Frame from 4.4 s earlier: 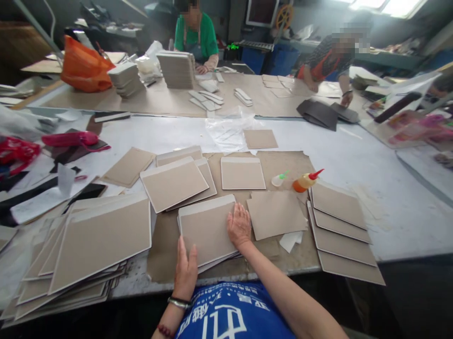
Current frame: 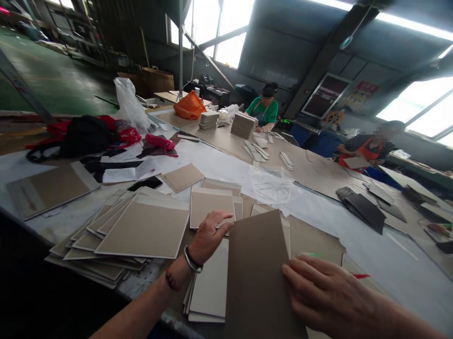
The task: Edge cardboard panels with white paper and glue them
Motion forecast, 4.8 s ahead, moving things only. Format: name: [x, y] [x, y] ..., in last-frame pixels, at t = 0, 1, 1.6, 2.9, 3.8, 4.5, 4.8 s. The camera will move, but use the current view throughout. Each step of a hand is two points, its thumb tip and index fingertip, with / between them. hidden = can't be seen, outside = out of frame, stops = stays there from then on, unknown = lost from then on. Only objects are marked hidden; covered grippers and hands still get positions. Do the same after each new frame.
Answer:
thin brown cardboard sheet: [260, 281] [251, 256] [233, 281] [228, 280] stops
left hand: [230, 224]/[234, 218] [218, 248]/[211, 248] [205, 286]/[198, 294] [200, 286]/[193, 294] stops
right hand: [304, 300]/[294, 301] [295, 299]/[285, 309] [262, 302]/[266, 312] [257, 298]/[258, 305] stops

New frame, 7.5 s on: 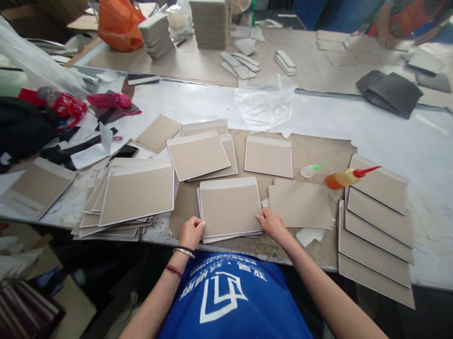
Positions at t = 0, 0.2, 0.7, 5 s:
right hand: [259, 216]/[260, 218] [259, 216]/[260, 218] [259, 216]/[260, 218] [162, 126]/[172, 120]

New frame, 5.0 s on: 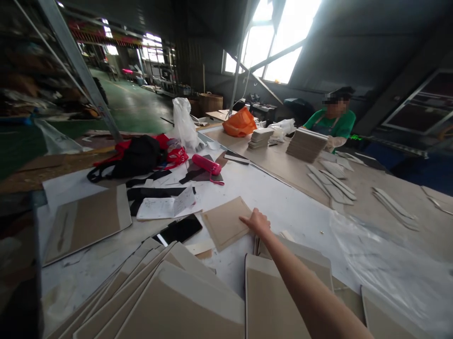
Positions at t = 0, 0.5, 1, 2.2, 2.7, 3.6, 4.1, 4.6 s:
thin brown cardboard sheet: [227, 222] [226, 220] [242, 216] hidden hidden hidden outside outside
right hand: [241, 218]/[252, 214] [238, 217]/[251, 209] [262, 207]/[263, 208] unknown

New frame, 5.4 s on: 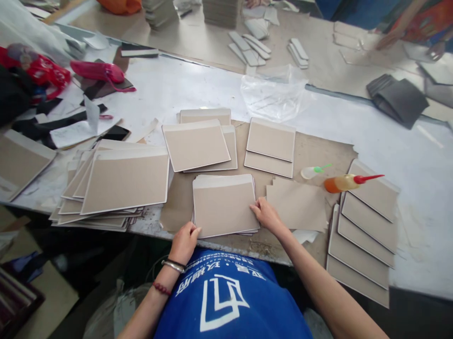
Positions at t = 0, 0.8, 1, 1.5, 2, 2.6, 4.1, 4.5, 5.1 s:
thin brown cardboard sheet: [225, 209] [227, 210] [227, 211] [229, 210] [229, 211] [228, 211] [225, 210] [237, 215] [298, 123]
grey white-edged panel: [225, 205] [225, 205] [225, 205] [225, 205] [225, 205] [225, 205] [224, 207] [229, 208] [291, 125]
left hand: [200, 228]/[196, 236] [199, 228]/[197, 235] [200, 228]/[196, 235] [200, 228]/[197, 236] [201, 228]/[197, 236] [200, 228]/[196, 236] [201, 223]/[194, 209] unknown
right hand: [253, 206]/[257, 209] [253, 206]/[257, 209] [253, 206]/[257, 209] [253, 206]/[256, 208] [253, 206]/[256, 208] [253, 206]/[256, 209] [256, 206]/[255, 200] [252, 206]/[251, 198] [308, 134]/[306, 137]

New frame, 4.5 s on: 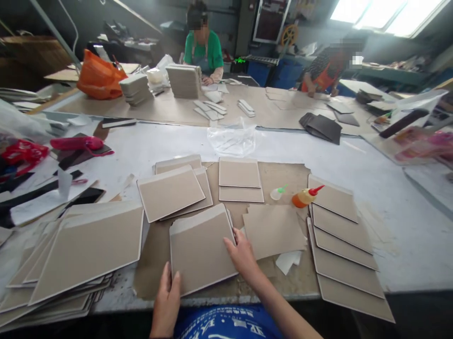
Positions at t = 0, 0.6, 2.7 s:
thin brown cardboard sheet: [203, 253] [243, 162] [231, 169]
grey white-edged panel: [202, 249] [242, 162] [231, 167]
right hand: [226, 241]/[226, 232] [259, 165]/[260, 167] [232, 259]/[226, 249]

